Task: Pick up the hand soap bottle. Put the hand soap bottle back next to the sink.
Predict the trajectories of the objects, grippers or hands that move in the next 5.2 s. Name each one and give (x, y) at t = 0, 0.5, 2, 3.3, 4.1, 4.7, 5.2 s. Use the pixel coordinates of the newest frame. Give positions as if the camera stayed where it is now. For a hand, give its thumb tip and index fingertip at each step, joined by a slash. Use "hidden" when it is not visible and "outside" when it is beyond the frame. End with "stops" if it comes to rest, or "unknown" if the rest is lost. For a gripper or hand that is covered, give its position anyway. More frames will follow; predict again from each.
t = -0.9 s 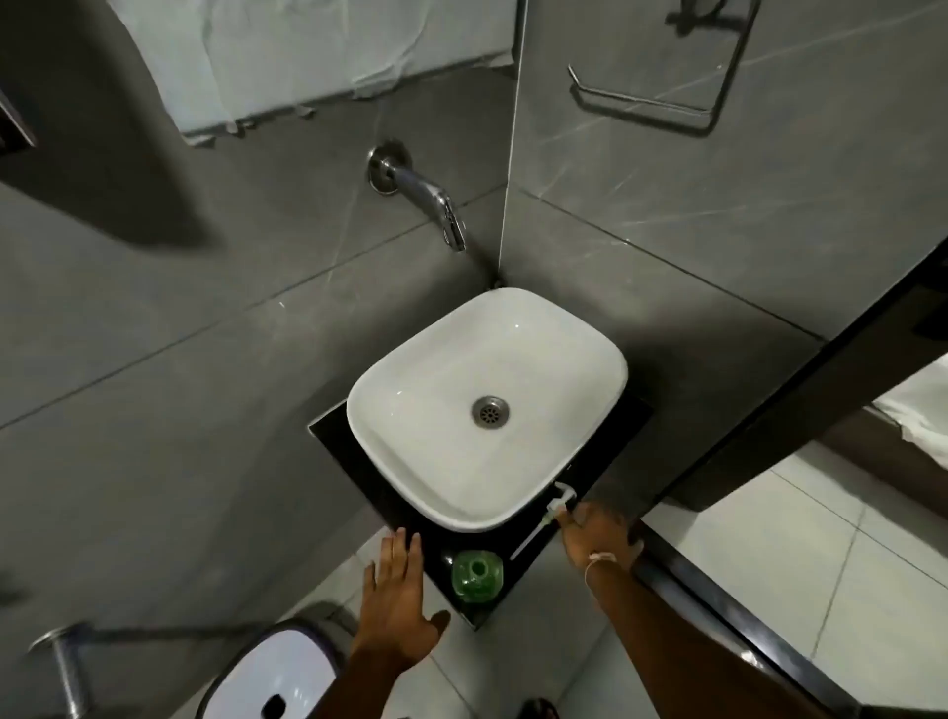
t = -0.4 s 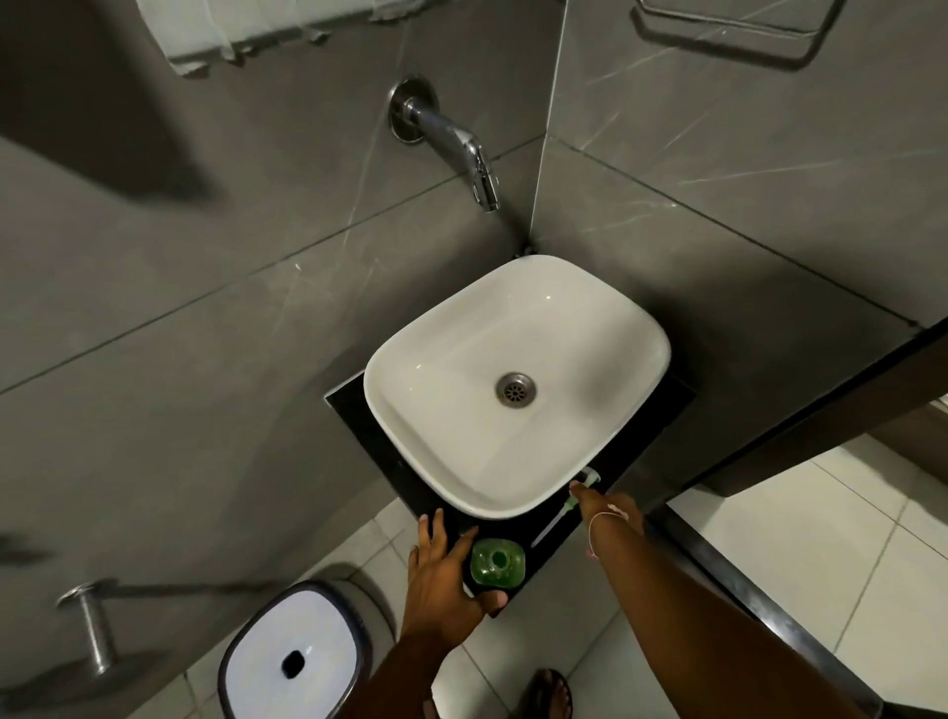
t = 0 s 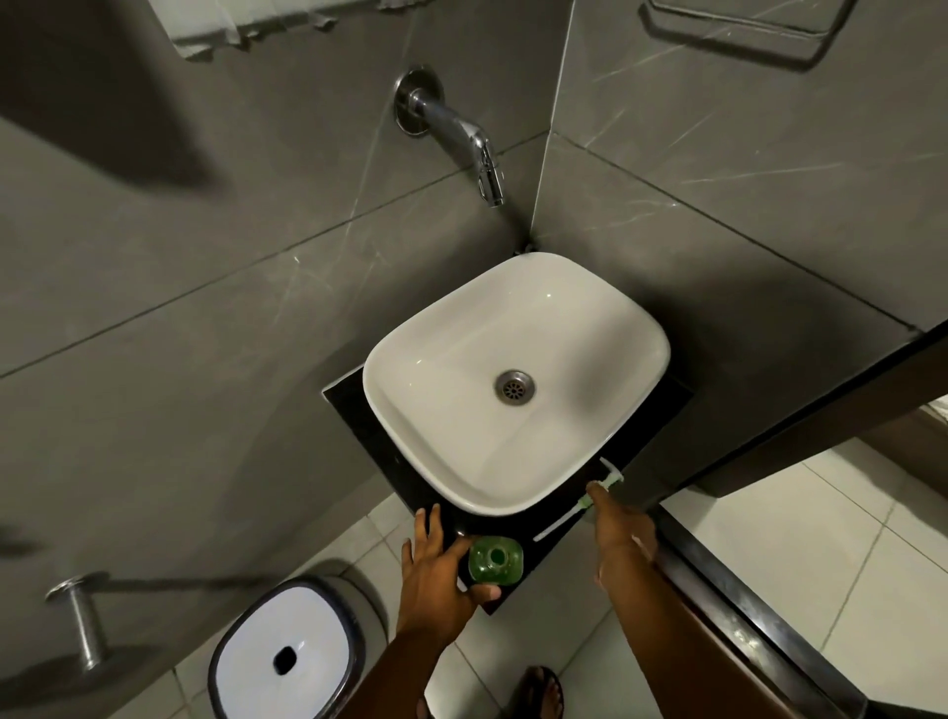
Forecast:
white soap pump with tube: (588, 498) (525, 535) (503, 556) (498, 550) (504, 556) stops
left hand: (502, 590)/(482, 542) (501, 588)/(482, 534) (481, 578)/(478, 538) (491, 583)/(478, 534) (496, 583)/(478, 532) stops
right hand: (589, 483)/(592, 511) (520, 547)/(537, 522) (462, 568)/(503, 539) (479, 571)/(491, 540) (483, 568)/(491, 537) (486, 574)/(495, 545) (507, 577)/(507, 542)

